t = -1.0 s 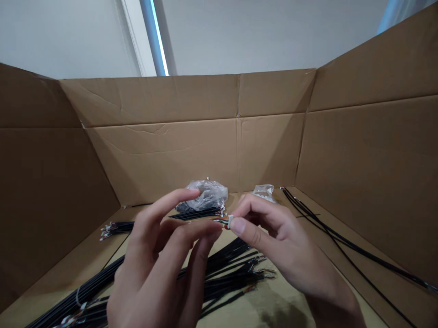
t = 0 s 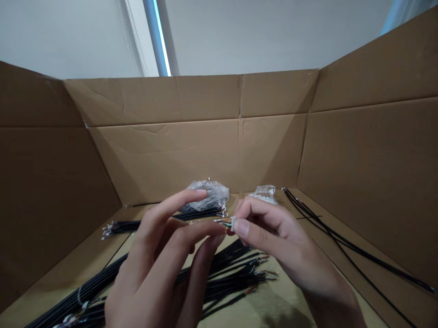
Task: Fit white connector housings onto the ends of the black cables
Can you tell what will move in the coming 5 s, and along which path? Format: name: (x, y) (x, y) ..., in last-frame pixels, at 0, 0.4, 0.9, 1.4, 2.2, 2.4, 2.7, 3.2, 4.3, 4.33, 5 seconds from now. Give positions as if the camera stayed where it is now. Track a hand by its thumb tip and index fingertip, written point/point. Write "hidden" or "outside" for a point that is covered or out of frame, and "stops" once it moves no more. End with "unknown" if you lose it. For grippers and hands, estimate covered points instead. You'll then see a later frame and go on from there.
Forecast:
black cable with coloured wire ends: (217, 220) (196, 236) (217, 223) (219, 224) (221, 224) (221, 225) (221, 226) (223, 226) (223, 225) (223, 225) (191, 243)
left hand: (202, 239)/(221, 229) (212, 235)/(216, 217) (204, 238)/(218, 233) (201, 239)/(222, 232) (201, 237)/(218, 234) (202, 239)/(221, 232) (203, 238)/(222, 229) (202, 237)/(222, 229) (200, 232)/(218, 226) (201, 233)/(218, 226) (204, 229)/(204, 212)
right hand: (233, 220)/(238, 236) (230, 218)/(239, 236) (231, 219)/(238, 237) (232, 219)/(239, 239) (230, 223)/(237, 242) (231, 222)/(240, 241) (231, 225)/(238, 243) (233, 226)/(239, 244) (233, 233)/(223, 224) (232, 233)/(222, 224) (232, 222)/(223, 214)

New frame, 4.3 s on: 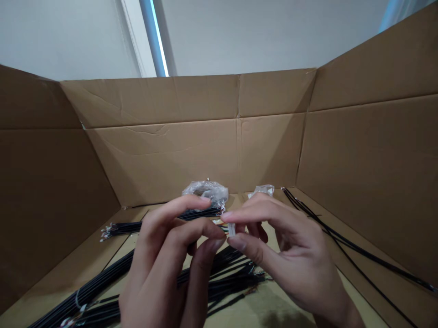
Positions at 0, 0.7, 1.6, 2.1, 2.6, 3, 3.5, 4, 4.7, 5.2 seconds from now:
white connector housing: (231, 230) (233, 220) (233, 219) (237, 214) (245, 210) (248, 206) (248, 207) (247, 205) (251, 211) (239, 203)
black cable with coloured wire ends: (220, 227) (188, 247) (188, 258) (193, 249) (198, 247) (196, 248) (207, 241) (205, 247) (195, 246) (189, 244)
left hand: (198, 235)/(216, 228) (202, 232)/(201, 215) (207, 235)/(220, 240) (217, 234)/(217, 222) (216, 237)/(214, 225) (218, 236)/(222, 229) (222, 238)/(234, 241) (223, 241)/(233, 242) (215, 234)/(224, 232) (206, 228)/(197, 233)
right hand: (229, 236)/(219, 226) (230, 224)/(220, 216) (231, 226)/(221, 216) (228, 218)/(228, 209) (234, 213)/(238, 208) (242, 207)/(252, 214) (244, 203)/(256, 221) (243, 206)/(250, 218) (250, 214)/(243, 204) (232, 222)/(229, 237)

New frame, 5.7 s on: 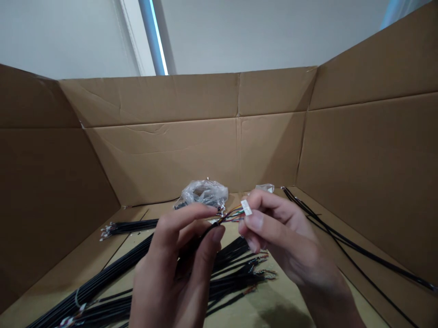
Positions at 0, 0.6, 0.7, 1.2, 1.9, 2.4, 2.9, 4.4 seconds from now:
white connector housing: (246, 208) (234, 200) (233, 199) (244, 214) (236, 219) (235, 221) (233, 223) (230, 225)
black cable with coloured wire ends: (195, 242) (205, 220) (194, 227) (204, 231) (194, 227) (193, 224) (198, 226) (190, 231)
left hand: (214, 231)/(216, 213) (203, 237)/(233, 220) (204, 233)/(231, 216) (210, 234)/(232, 233) (210, 237)/(219, 231) (209, 237)/(220, 232) (199, 242)/(215, 234) (191, 246)/(214, 232)
right hand: (244, 216)/(247, 228) (238, 211)/(238, 220) (237, 216)/(238, 226) (253, 219)/(243, 220) (234, 221)/(234, 225) (232, 223)/(234, 224) (227, 225)/(232, 231) (224, 225)/(229, 230)

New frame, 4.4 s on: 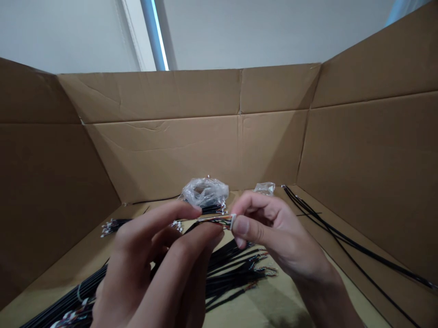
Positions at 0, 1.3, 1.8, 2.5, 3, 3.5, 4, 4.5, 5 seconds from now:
white connector housing: (233, 221) (239, 220) (237, 219) (236, 221) (236, 219) (235, 218) (235, 222) (239, 204) (242, 204)
black cable with coloured wire ends: (192, 228) (182, 244) (182, 246) (181, 245) (182, 242) (186, 234) (196, 242) (229, 215) (234, 214)
left hand: (193, 243)/(216, 229) (205, 229)/(226, 222) (203, 237)/(224, 228) (201, 239)/(226, 226) (201, 241)/(224, 227) (202, 244)/(221, 223) (212, 229)/(225, 227) (225, 230)/(234, 220) (230, 227)/(235, 229)
right hand: (227, 221)/(232, 227) (234, 217)/(238, 227) (233, 216)/(239, 229) (232, 220)/(241, 234) (232, 217)/(239, 232) (231, 215)/(234, 229) (234, 219)/(236, 233) (243, 200)/(243, 216) (243, 201)/(249, 218)

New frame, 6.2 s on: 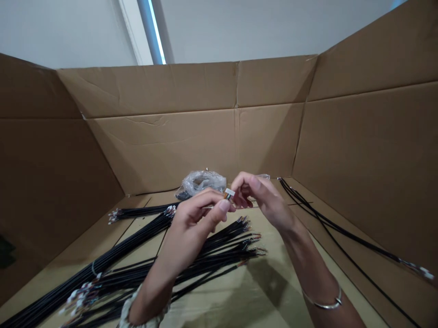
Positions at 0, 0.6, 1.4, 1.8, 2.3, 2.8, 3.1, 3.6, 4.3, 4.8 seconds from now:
white connector housing: (230, 192) (219, 203) (211, 211) (215, 207) (213, 209) (211, 212) hidden hidden hidden hidden
black cable with coloured wire ends: (209, 210) (222, 224) (228, 299) (229, 299) (235, 306) (236, 307) (236, 309) (237, 306) (239, 305) (240, 307)
left hand: (231, 204)/(233, 222) (222, 209)/(225, 212) (216, 215)/(212, 219) (218, 210)/(214, 213) (219, 210)/(215, 213) (210, 205)/(211, 215) (212, 222)/(216, 216) (211, 221)/(213, 218) (211, 224)/(212, 221) (212, 230)/(213, 232)
right hand: (246, 176)/(234, 202) (213, 226)/(214, 224) (217, 222)/(212, 229) (225, 218)/(218, 224) (226, 217)/(219, 219) (223, 221)/(215, 221) (221, 223)/(213, 224) (221, 224)/(214, 225) (224, 222)/(214, 219) (225, 227)/(218, 225)

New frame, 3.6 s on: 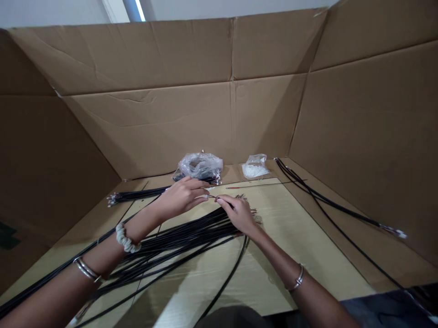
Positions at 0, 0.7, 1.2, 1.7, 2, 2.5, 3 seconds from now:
left hand: (208, 198)/(211, 196) (208, 201)/(210, 199) (210, 206)/(211, 208) (208, 211)/(209, 217) (207, 211)/(207, 217) (210, 200)/(205, 214) (207, 195)/(201, 202)

